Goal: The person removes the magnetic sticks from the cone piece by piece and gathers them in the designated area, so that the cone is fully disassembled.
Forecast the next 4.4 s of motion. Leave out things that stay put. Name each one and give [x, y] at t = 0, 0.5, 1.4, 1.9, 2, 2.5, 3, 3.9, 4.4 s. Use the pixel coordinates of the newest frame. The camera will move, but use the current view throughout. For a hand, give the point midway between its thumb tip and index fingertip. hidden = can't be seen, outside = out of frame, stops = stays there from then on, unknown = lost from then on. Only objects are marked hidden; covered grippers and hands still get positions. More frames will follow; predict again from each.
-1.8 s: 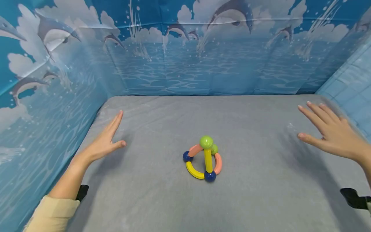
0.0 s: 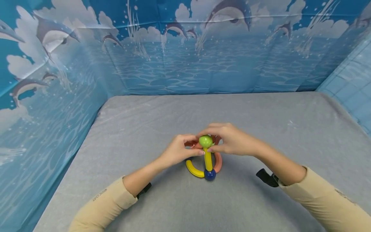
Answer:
green magnetic ball: [205, 141] [206, 141] [207, 141] [208, 142] [208, 141] [210, 138] [214, 130] [229, 110] [229, 112]
right hand: [208, 146] [209, 146] [209, 145] [211, 146] [211, 146] [213, 141] [218, 132] [232, 111] [232, 113]

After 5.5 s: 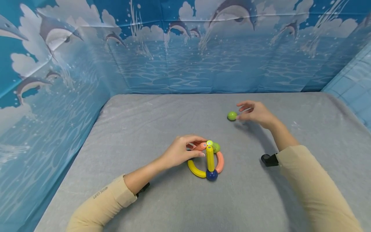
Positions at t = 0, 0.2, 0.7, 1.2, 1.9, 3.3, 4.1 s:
straight lime green magnetic stick: [210, 143] [210, 143] [210, 143] [210, 143] [211, 137] [211, 134] [223, 116]
left hand: [212, 149] [208, 149] [198, 151] stops
right hand: [242, 111] [241, 112] [230, 130] [217, 146] [216, 142] [216, 139] [228, 123]

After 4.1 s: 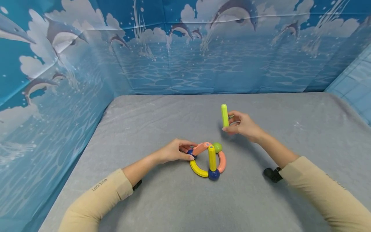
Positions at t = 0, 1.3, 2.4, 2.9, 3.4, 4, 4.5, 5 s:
straight lime green magnetic stick: [225, 116] [244, 114] [240, 116] stops
straight yellow magnetic stick: [212, 159] [212, 159] [212, 159] [212, 159] [212, 158] [214, 156] [213, 156] [216, 151]
right hand: [230, 123] [250, 120] [247, 121] [229, 146] [216, 165] [216, 167] [216, 167] [219, 161]

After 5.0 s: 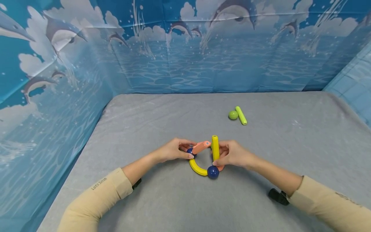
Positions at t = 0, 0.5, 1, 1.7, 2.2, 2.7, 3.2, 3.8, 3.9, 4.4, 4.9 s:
straight yellow magnetic stick: [216, 150] [227, 135] [231, 128] [247, 115] [254, 112] [250, 112] [247, 114] stops
right hand: [219, 159] [232, 142] [236, 135] [252, 121] [259, 118] [256, 117] [254, 118] [256, 116] [255, 115] [239, 122] [217, 140]

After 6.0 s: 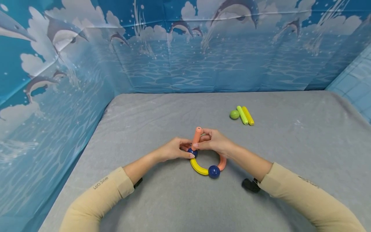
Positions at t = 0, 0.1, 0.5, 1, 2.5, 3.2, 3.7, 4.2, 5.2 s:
straight pink magnetic stick: [197, 139] [196, 138] [196, 137] [194, 137] [244, 114] [256, 114] [254, 117] stops
right hand: [200, 141] [200, 141] [200, 141] [199, 140] [248, 116] [261, 116] [260, 117] [263, 111] [209, 139]

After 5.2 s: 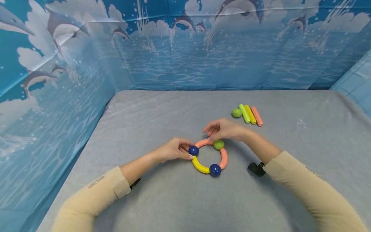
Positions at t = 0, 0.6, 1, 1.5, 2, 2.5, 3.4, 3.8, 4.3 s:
chain of curved magnetic sticks and balls: [209, 157] [209, 157] [209, 157] [209, 157] [210, 157] [214, 156] [220, 157] [219, 156] [215, 154]
left hand: [199, 152] [198, 153] [200, 153] [200, 152] [200, 151] [203, 159] [201, 159] [196, 152] [188, 145]
right hand: [212, 137] [198, 152] [198, 152] [198, 151] [200, 148] [209, 137] [230, 132] [235, 133] [246, 137]

